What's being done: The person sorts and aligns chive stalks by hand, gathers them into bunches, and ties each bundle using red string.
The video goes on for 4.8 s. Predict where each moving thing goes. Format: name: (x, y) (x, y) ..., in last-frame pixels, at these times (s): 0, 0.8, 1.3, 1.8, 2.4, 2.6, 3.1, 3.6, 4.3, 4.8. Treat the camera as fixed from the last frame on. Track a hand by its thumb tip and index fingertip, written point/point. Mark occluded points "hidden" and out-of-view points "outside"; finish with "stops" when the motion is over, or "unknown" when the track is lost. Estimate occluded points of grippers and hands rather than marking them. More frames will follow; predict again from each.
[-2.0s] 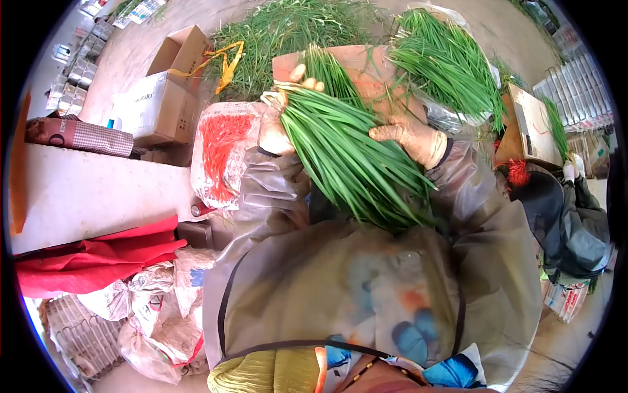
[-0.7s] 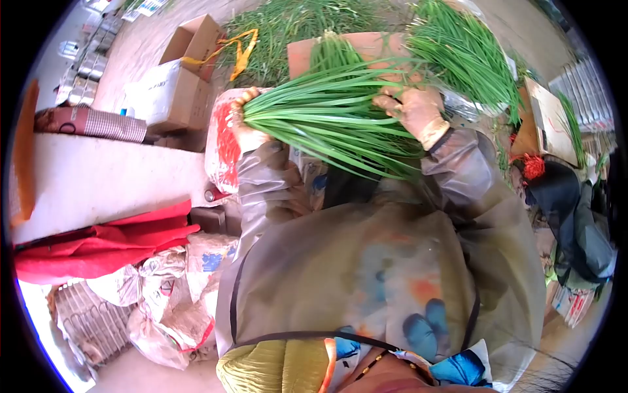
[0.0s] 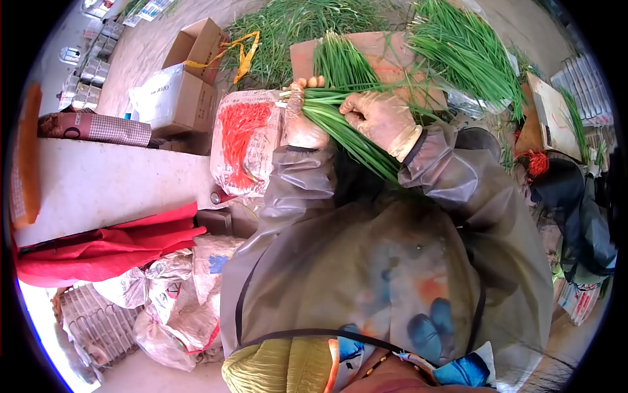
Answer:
handful of long green chives: (351, 133) (373, 151) (381, 158) (336, 125) (316, 107) (319, 110) (319, 113) (372, 125) (355, 66) hidden
left hand: (293, 88)/(302, 86) (335, 100)/(341, 96) (359, 119)/(356, 108) (242, 107)/(251, 108) (209, 118)/(211, 120) (212, 116)/(215, 117) (213, 110)/(219, 112) (335, 99)/(333, 89) (320, 50)/(306, 49) (341, 62)/(322, 62)
right hand: (348, 119)/(350, 110) (351, 125)/(357, 122) (364, 111)/(377, 117) (459, 90)/(457, 87) (427, 95)/(420, 92) (391, 101)/(392, 92) (426, 76)/(424, 69) (375, 82)/(359, 75) (344, 52)/(356, 47) (361, 53)/(365, 53)

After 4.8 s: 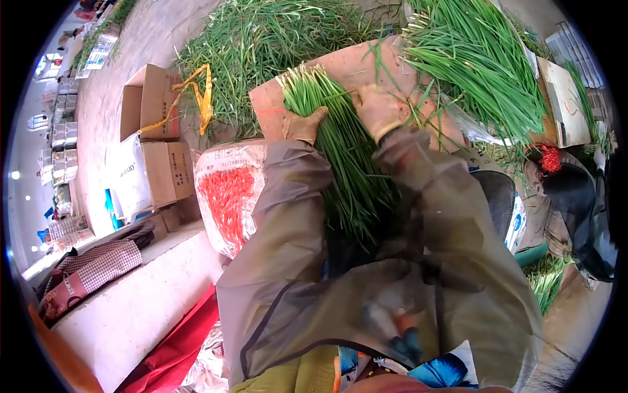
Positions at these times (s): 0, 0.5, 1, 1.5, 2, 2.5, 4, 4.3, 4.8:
large bundle of green chives: (343, 147) (351, 145) (324, 150) (318, 154) (319, 152) (324, 144) (316, 169) (315, 171) (316, 165)
piece of red string: (270, 112) (270, 112) (270, 112) (270, 112) (270, 112) (270, 112) (347, 120) (337, 116) (344, 118)
left hand: (323, 111)/(296, 109) (323, 109)/(288, 100) (319, 112)/(294, 102) (285, 88)/(275, 85) (272, 162)/(271, 160) (319, 146)/(287, 135) (269, 181)/(274, 184) (263, 206)/(264, 206) (332, 152)/(330, 136)
right hand: (349, 98)/(354, 94) (417, 79)/(418, 74) (311, 154)/(334, 122) (318, 146)/(338, 115) (320, 137)/(322, 110) (318, 117)/(330, 92) (314, 176)/(332, 130) (312, 178)/(332, 132) (325, 175)/(328, 147)

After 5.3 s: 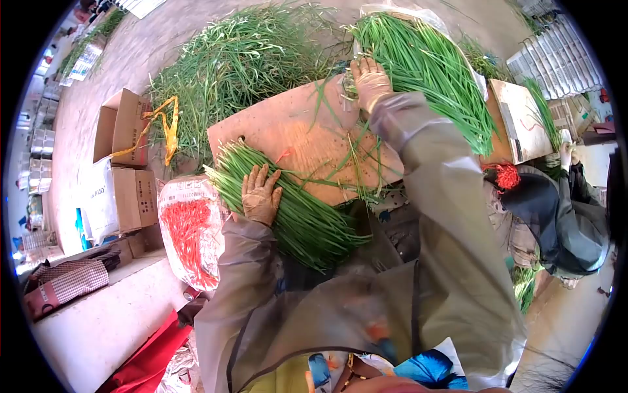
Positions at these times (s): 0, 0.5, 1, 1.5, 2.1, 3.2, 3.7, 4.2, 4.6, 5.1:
large bundle of green chives: (285, 206) (285, 205) (266, 194) stops
handful of pale-stemmed green chives: hidden (395, 68) (457, 96) (530, 140) (363, 196) (308, 310) (298, 305) (316, 306) (312, 311) (290, 313)
left hand: (279, 189)/(278, 171) (279, 190)/(277, 171) (444, 94)/(428, 49) (441, 138)/(418, 77) (359, 182)/(380, 176) (310, 346)/(309, 328) (307, 339)/(305, 326) (324, 336)/(315, 314) (313, 352)/(312, 330) (303, 339)/(298, 319)
right hand: (359, 89)/(354, 62) (394, 58)/(400, 38) (452, 64)/(462, 43) (539, 95)/(550, 64) (410, 222)/(408, 194) (361, 267)/(365, 240) (446, 229)/(436, 230) (323, 286)/(323, 264) (411, 183)/(415, 173) (305, 324)/(311, 308)

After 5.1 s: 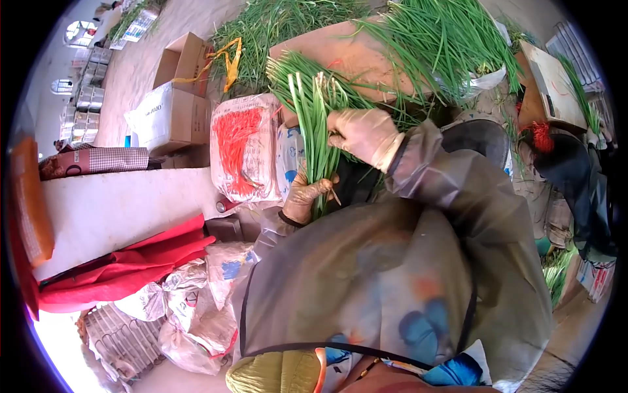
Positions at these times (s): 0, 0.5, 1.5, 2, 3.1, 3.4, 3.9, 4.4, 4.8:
handful of pale-stemmed green chives: (319, 138) (299, 135) (333, 146) (338, 147) (338, 146) (332, 149) (307, 141) (330, 141) (342, 139)
left hand: (326, 182)/(325, 164) (302, 194)/(319, 184) (336, 193)/(330, 171) (333, 195)/(330, 175) (333, 191)/(334, 176) (324, 191)/(329, 182) (297, 190)/(317, 199) (324, 188)/(330, 181) (335, 184)/(339, 182)
right hand: (331, 142)/(339, 127) (433, 95)/(433, 84) (416, 73)/(422, 72) (363, 103)/(365, 100) (359, 114)/(359, 109) (396, 73)/(396, 72) (373, 101)/(367, 110) (358, 105)/(356, 98) (380, 100)/(378, 94)

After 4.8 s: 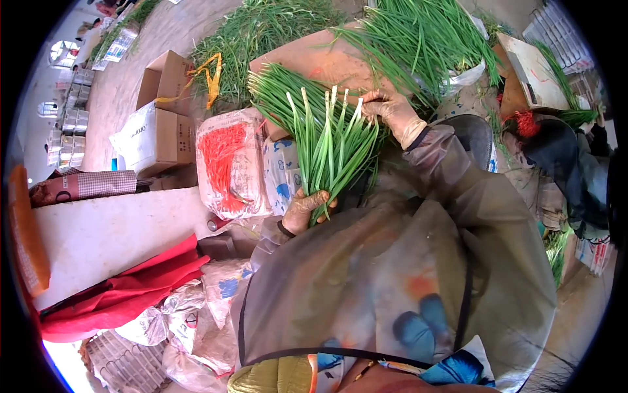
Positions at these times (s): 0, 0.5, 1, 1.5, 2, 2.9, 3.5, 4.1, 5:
handful of pale-stemmed green chives: (329, 149) (319, 146) (352, 147) (379, 138) (460, 51) (352, 122) hidden hidden hidden
piece of red string: (318, 73) (318, 73) (318, 73) (318, 73) hidden hidden hidden (266, 126) (267, 97)
left hand: (326, 195)/(330, 192) (321, 192)/(324, 189) (344, 190)/(331, 160) (361, 100)/(370, 87) (367, 114)/(362, 96) (347, 64)/(348, 59) (275, 108)/(255, 109) (300, 114)/(290, 106) (259, 91)/(263, 91)
right hand: (363, 106)/(361, 101) (383, 108)/(374, 120) (353, 121)/(346, 107) (395, 88)/(385, 81) outside (329, 42)/(317, 21) (295, 84)/(299, 65) (278, 107)/(291, 73) (282, 106)/(294, 73)

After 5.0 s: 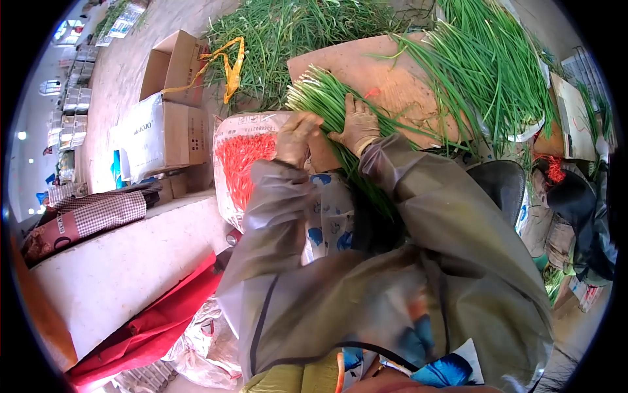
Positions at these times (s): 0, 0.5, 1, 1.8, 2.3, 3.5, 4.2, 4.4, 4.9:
large bundle of green chives: (345, 130) (356, 133) (367, 137) (359, 141) (359, 139) (357, 148) (362, 145) (363, 145) (359, 136)
piece of red string: (319, 123) (326, 96) (367, 94) (343, 88) stops
left hand: (312, 118)/(316, 119) (326, 107)/(325, 98) (359, 91)/(356, 89) (341, 91)/(337, 88) (339, 89)/(335, 86) (344, 91)/(337, 92) (343, 91)/(338, 89) (345, 92)/(338, 87) (353, 108)/(341, 93)

